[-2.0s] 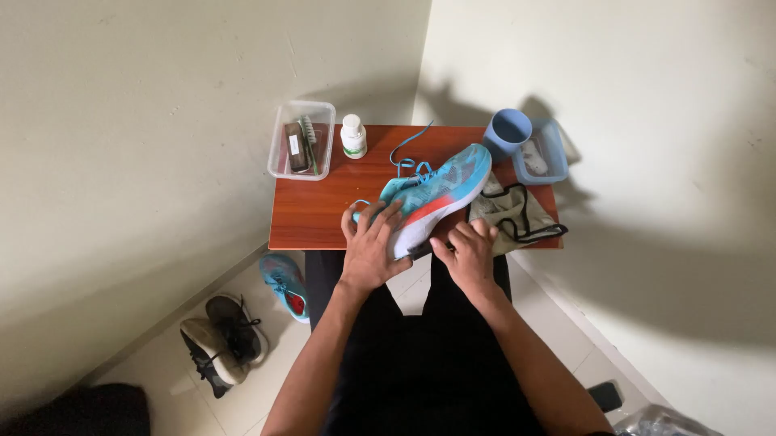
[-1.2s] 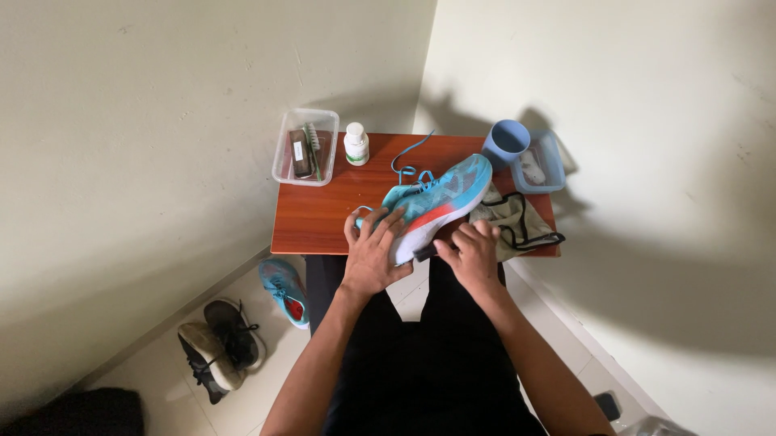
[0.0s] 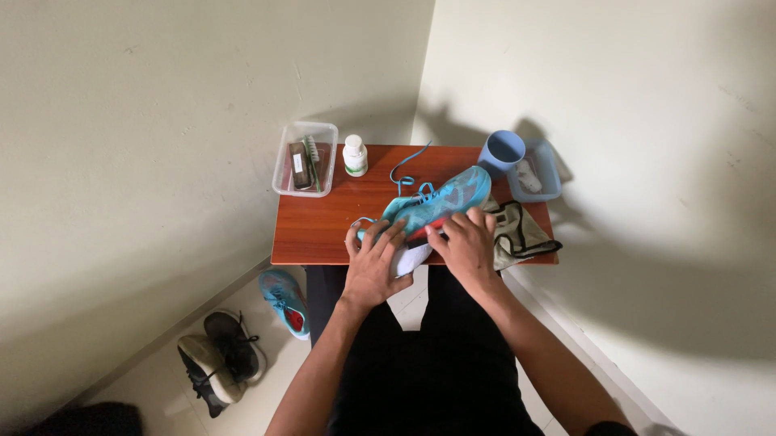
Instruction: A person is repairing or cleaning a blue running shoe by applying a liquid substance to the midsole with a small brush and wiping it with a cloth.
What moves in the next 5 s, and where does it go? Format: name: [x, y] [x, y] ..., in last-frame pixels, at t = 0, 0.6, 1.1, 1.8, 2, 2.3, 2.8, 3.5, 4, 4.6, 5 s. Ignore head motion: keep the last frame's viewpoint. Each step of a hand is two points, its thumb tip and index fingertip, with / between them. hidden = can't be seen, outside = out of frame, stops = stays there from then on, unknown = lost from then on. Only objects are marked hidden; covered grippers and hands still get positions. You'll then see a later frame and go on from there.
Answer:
thin black brush: [427, 239] [432, 250] [445, 250] [426, 262] [447, 242] [434, 252] [441, 225] [426, 239] [427, 246] [436, 240] [436, 239]
right hand: [424, 229]/[449, 239] [431, 233]/[453, 245] [447, 236]/[467, 251] [425, 253]/[448, 263] [449, 228]/[468, 244] [432, 236]/[455, 246] [442, 209]/[464, 223] [426, 222]/[445, 233] [428, 229]/[448, 240] [439, 227]/[457, 241] [441, 225]/[457, 241]

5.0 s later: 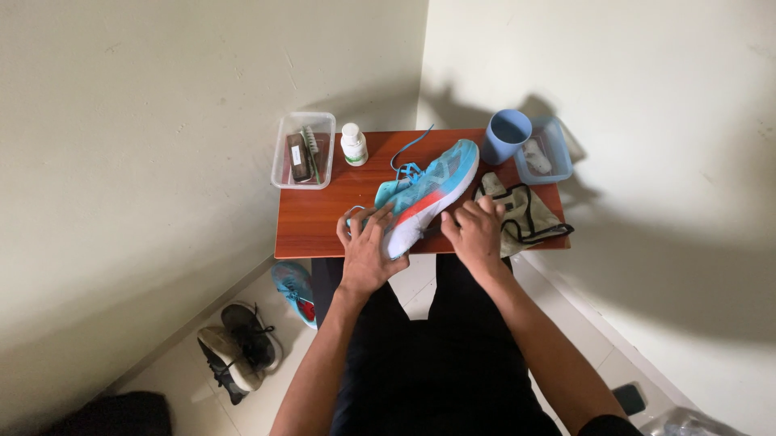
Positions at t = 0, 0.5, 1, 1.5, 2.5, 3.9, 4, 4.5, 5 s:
blue running shoe with white midsole and red stripe: [423, 196] [427, 199] [429, 202] [422, 198] [405, 188] stops
thin black brush: [438, 228] [424, 244] [434, 231] [444, 210] [417, 186] [322, 166] [320, 167] [311, 169] [311, 169]
grey-green cloth with black trim: [523, 217] [523, 217] [523, 217] [523, 217] [523, 217] [523, 217] [523, 217] [523, 217] [507, 225]
left hand: [406, 252]/[393, 216] [409, 254]/[397, 220] [411, 262]/[405, 226] [406, 256]/[394, 220] [385, 227]/[375, 200] [331, 191]/[320, 183] [332, 191]/[317, 183] [368, 187]/[356, 174] [504, 241]/[499, 228]
right hand: [442, 214]/[461, 229] [422, 226]/[447, 237] [435, 217]/[456, 228] [445, 196]/[463, 210] [423, 188]/[416, 190] [314, 172]/[325, 166] [318, 169]/[328, 160] [430, 176]/[430, 165] [520, 246]/[526, 229]

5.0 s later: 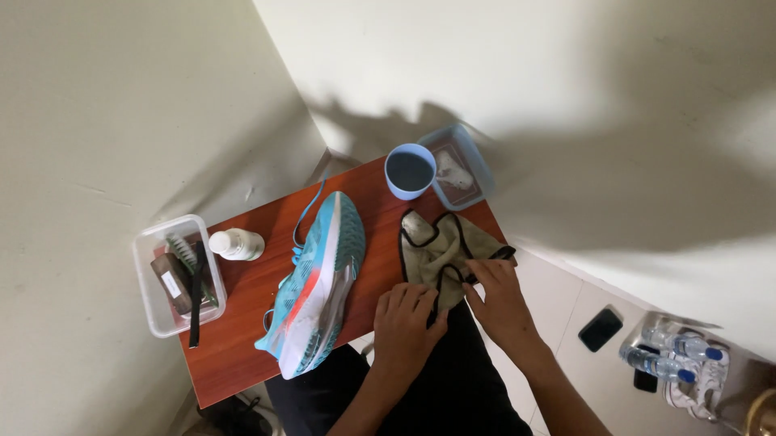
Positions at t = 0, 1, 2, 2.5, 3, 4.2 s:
blue running shoe with white midsole and red stripe: [315, 287] [315, 287] [313, 276] [310, 279] [316, 279] [345, 282]
grey-green cloth with black trim: [446, 254] [406, 267] [355, 284] [314, 316] [309, 333] [299, 362]
left hand: [444, 307]/[434, 295] [387, 304]/[385, 295] [315, 358]/[270, 337] [304, 347]/[260, 327] [321, 358]/[261, 319] [355, 371]/[319, 346]
right hand: [465, 286]/[466, 263] [417, 311]/[407, 290] [314, 328]/[295, 311] [288, 368]/[278, 357] [329, 368]/[325, 362] [335, 338]/[343, 336]

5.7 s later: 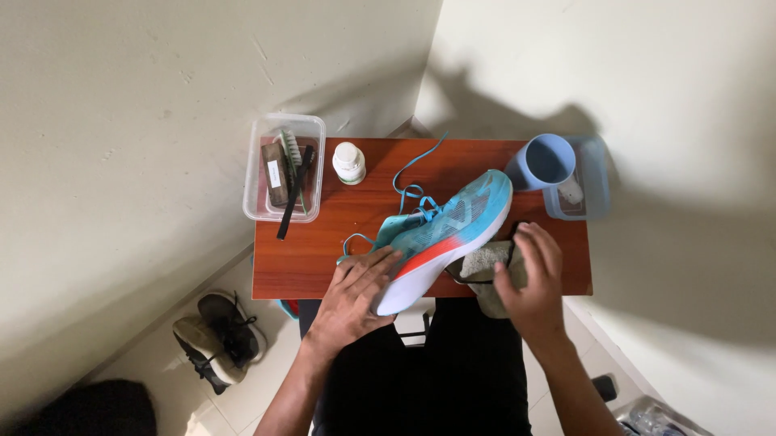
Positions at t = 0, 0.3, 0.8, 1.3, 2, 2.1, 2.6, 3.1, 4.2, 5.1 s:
blue running shoe with white midsole and red stripe: [434, 242] [426, 251] [426, 259] [426, 263] [408, 241] stops
grey-green cloth with black trim: [487, 274] [509, 259] [509, 259] [509, 259] [509, 259] [509, 259] [509, 259] [571, 246] [554, 261] [554, 261]
left hand: [407, 301]/[395, 280] [393, 301]/[378, 277] [394, 333]/[370, 279] [389, 337]/[380, 295] [379, 302]/[361, 261] [380, 303]/[364, 254] [481, 315]/[491, 294] [530, 296]/[542, 269] [284, 257]/[275, 234] [318, 239]/[317, 245]
right hand: [502, 262]/[513, 237] [438, 280]/[441, 238] [455, 274]/[445, 259] [424, 310]/[417, 288] [437, 303]/[441, 278] [443, 297]/[449, 271] [460, 295]/[463, 270] [517, 284]/[522, 250] [308, 250]/[298, 228] [302, 212]/[319, 180]

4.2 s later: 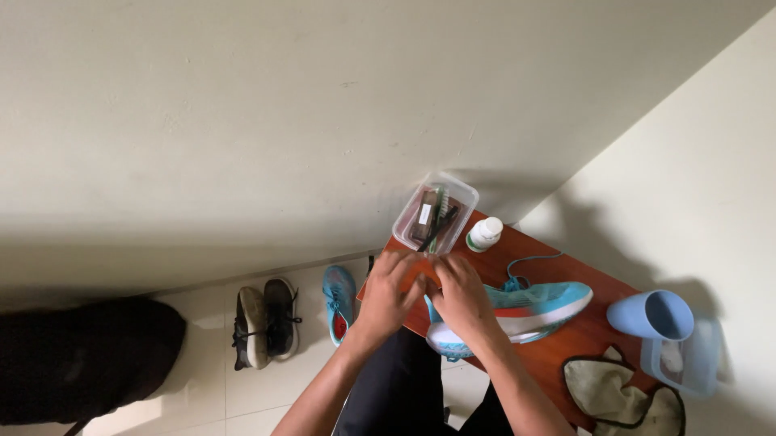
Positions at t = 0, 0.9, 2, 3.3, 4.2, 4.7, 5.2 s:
blue running shoe with white midsole and red stripe: [515, 315] [515, 315] [515, 315] [515, 315] [515, 315] [524, 321] [543, 344]
thin black brush: [435, 231] [448, 238] [742, 406] [732, 407] [671, 409] [615, 381] [563, 375]
left hand: [421, 275]/[424, 256] [441, 277]/[437, 281] [673, 413]/[700, 400] [676, 411]/[694, 392] [710, 422]/[744, 383] [503, 338]/[496, 287] [527, 406]/[527, 347]
right hand: [425, 281]/[427, 261] [439, 250]/[457, 234] outside/[736, 422] outside/[726, 415] [666, 430]/[669, 410] [631, 380]/[627, 405] [558, 373]/[584, 389]

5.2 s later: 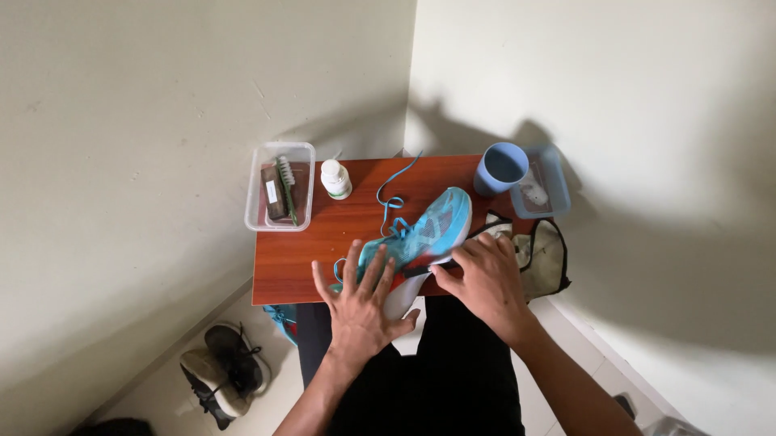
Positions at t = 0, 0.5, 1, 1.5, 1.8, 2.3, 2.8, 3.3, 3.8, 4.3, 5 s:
blue running shoe with white midsole and red stripe: [412, 249] [413, 255] [412, 265] [411, 268] [412, 266] [412, 266] [412, 264] [412, 268] [413, 272] [413, 270] [406, 264]
thin black brush: [439, 265] [440, 273] [433, 288] [429, 290] [441, 282] [425, 294] [425, 296] [437, 283] [456, 278] [450, 280] [441, 282]
left hand: [419, 310]/[394, 262] [417, 317]/[395, 280] [411, 330]/[397, 292] [401, 327]/[386, 292] [405, 328]/[391, 293] [402, 327]/[386, 291] [404, 326]/[384, 290] [404, 331]/[385, 297] [404, 332]/[384, 300] [405, 331]/[387, 301] [398, 327]/[390, 296]
right hand: [434, 266]/[459, 267] [436, 271]/[459, 269] [426, 291]/[453, 291] [421, 291]/[448, 291] [434, 280]/[463, 287] [418, 295]/[444, 298] [416, 296]/[445, 301] [430, 283]/[459, 285] [446, 273]/[478, 283] [442, 278]/[472, 287] [436, 284]/[458, 297]

